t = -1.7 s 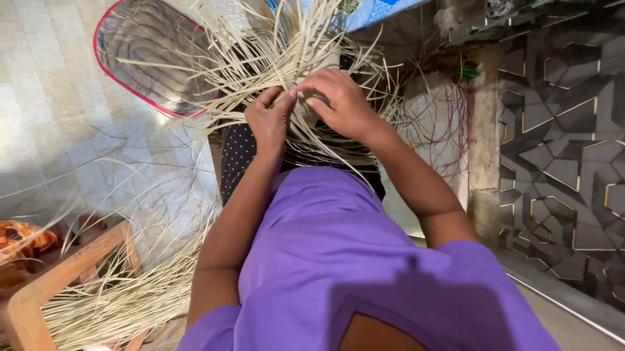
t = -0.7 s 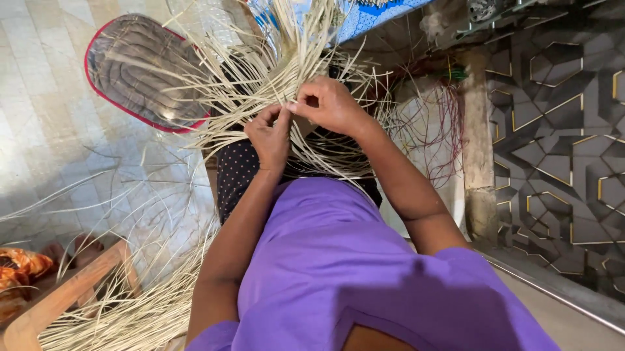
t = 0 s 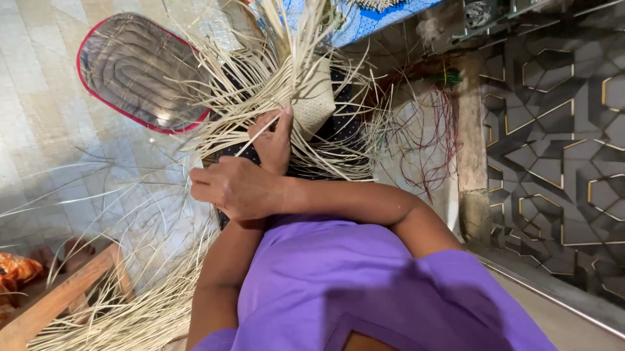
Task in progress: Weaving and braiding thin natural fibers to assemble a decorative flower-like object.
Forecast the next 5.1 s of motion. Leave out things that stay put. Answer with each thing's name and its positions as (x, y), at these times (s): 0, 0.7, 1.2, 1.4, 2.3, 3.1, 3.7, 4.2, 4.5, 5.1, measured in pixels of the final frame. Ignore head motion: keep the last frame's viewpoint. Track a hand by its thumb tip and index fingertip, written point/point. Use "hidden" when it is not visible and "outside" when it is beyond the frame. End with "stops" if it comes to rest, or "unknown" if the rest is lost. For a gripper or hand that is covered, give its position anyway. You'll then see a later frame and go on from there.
woven straw piece with loose fiber ends: (301, 93) (296, 94) (295, 101) (299, 106) (284, 111) (291, 121) (296, 121) (292, 120) (290, 122) (294, 116)
left hand: (291, 106)/(290, 125) (247, 124)/(255, 126) (281, 116)/(279, 120) (286, 127)/(284, 129) (273, 132)/(276, 141) (283, 141)/(284, 145) (286, 137)/(288, 144) (284, 140)/(282, 148) (280, 138)/(280, 143) (280, 135)/(283, 144)
right hand: (207, 190)/(210, 198) (305, 107)/(324, 128) (295, 139)/(304, 148) (293, 135)/(296, 146) (285, 122)/(283, 121) (294, 151)/(288, 151) (304, 154)/(299, 155) (281, 123)/(286, 134) (267, 115)/(262, 116) (293, 151)/(303, 154)

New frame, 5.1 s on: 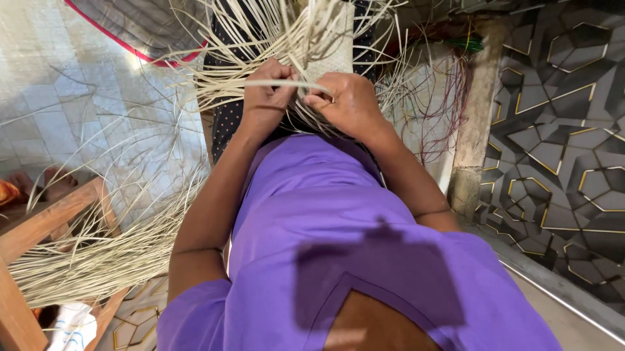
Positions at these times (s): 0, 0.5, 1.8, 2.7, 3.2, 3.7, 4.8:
left hand: (294, 78)/(296, 88) (297, 74)/(299, 87) (294, 71)/(295, 81) (303, 64)/(293, 83) (279, 29)/(270, 43) unknown
right hand: (306, 98)/(317, 103) (323, 81)/(327, 96) (293, 53)/(302, 48) (352, 73)/(342, 85) (296, 106)/(308, 105) (294, 104)/(322, 116) (381, 91)/(372, 81)

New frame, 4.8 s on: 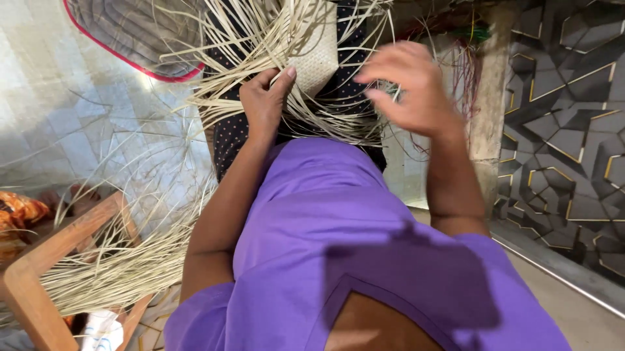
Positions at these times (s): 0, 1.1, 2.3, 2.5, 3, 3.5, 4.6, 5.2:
woven straw piece with loose fiber ends: (303, 60) (308, 62) (303, 63) (303, 63) (298, 68) (289, 67) (294, 64) (296, 69)
left hand: (293, 66)/(289, 84) (294, 69)/(295, 80) (283, 69)/(278, 85) (286, 84)/(285, 95) (278, 89)/(279, 98) (268, 89)/(270, 102) (273, 97)/(274, 102) (277, 91)/(280, 99)
right hand: (368, 90)/(358, 80) (206, 147)/(215, 157) (295, 101)/(315, 121) (294, 87)/(303, 109) (288, 91)/(285, 101) (271, 83)/(263, 75) (283, 106)/(290, 108) (297, 105)/(299, 103)

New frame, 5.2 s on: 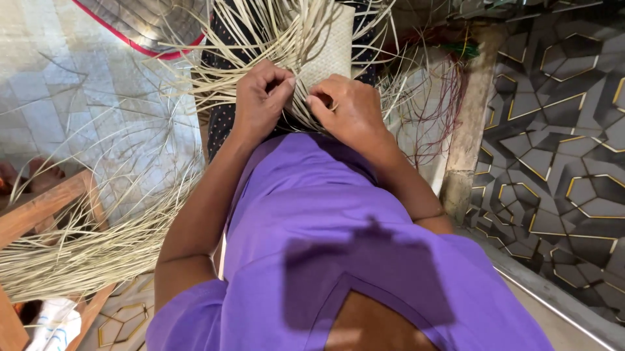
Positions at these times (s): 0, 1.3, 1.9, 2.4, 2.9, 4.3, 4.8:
left hand: (290, 79)/(292, 88) (293, 80)/(293, 87) (293, 82)/(298, 86) (296, 74)/(299, 86) (294, 83)/(294, 91) (295, 71)/(296, 86) (295, 57)/(282, 89)
right hand: (310, 96)/(311, 94) (289, 58)/(294, 54) (302, 96)/(316, 96) (316, 95)/(325, 107) (301, 58)/(303, 68) (472, 141)/(463, 152) (305, 130)/(307, 133)

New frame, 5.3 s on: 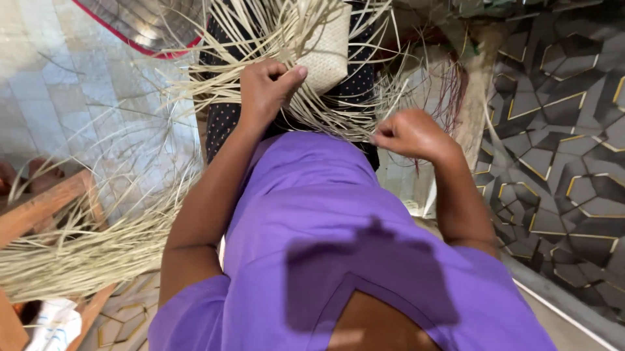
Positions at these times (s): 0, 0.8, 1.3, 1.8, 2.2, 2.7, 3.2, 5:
left hand: (303, 66)/(287, 95) (295, 66)/(288, 69) (294, 72)/(289, 81) (294, 76)/(291, 81) (300, 67)/(295, 66) (296, 66)/(292, 72) (301, 67)/(298, 77) (269, 74)/(270, 72)
right hand: (374, 135)/(385, 148) (308, 66)/(291, 59) (304, 65)/(296, 65) (307, 65)/(302, 66) (314, 53)/(319, 54) (299, 60)/(312, 72) (306, 69)/(322, 90) (267, 76)/(269, 79)

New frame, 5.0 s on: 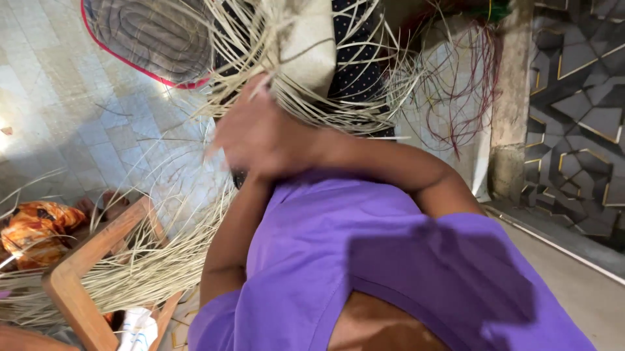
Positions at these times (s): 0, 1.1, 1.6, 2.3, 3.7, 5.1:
woven straw piece with loose fiber ends: (291, 57) (292, 69) (282, 65) (291, 68) (289, 51) (303, 53)
left hand: (264, 90)/(265, 87) (268, 87)/(270, 97) (263, 88)/(268, 96) (266, 92)/(267, 102) (260, 64)/(263, 76) (295, 60)/(286, 65)
right hand: (256, 94)/(261, 97) (319, 68)/(335, 51) (278, 92)/(274, 97) (281, 87)/(278, 92) (288, 89)/(286, 89) (341, 46)/(344, 53)

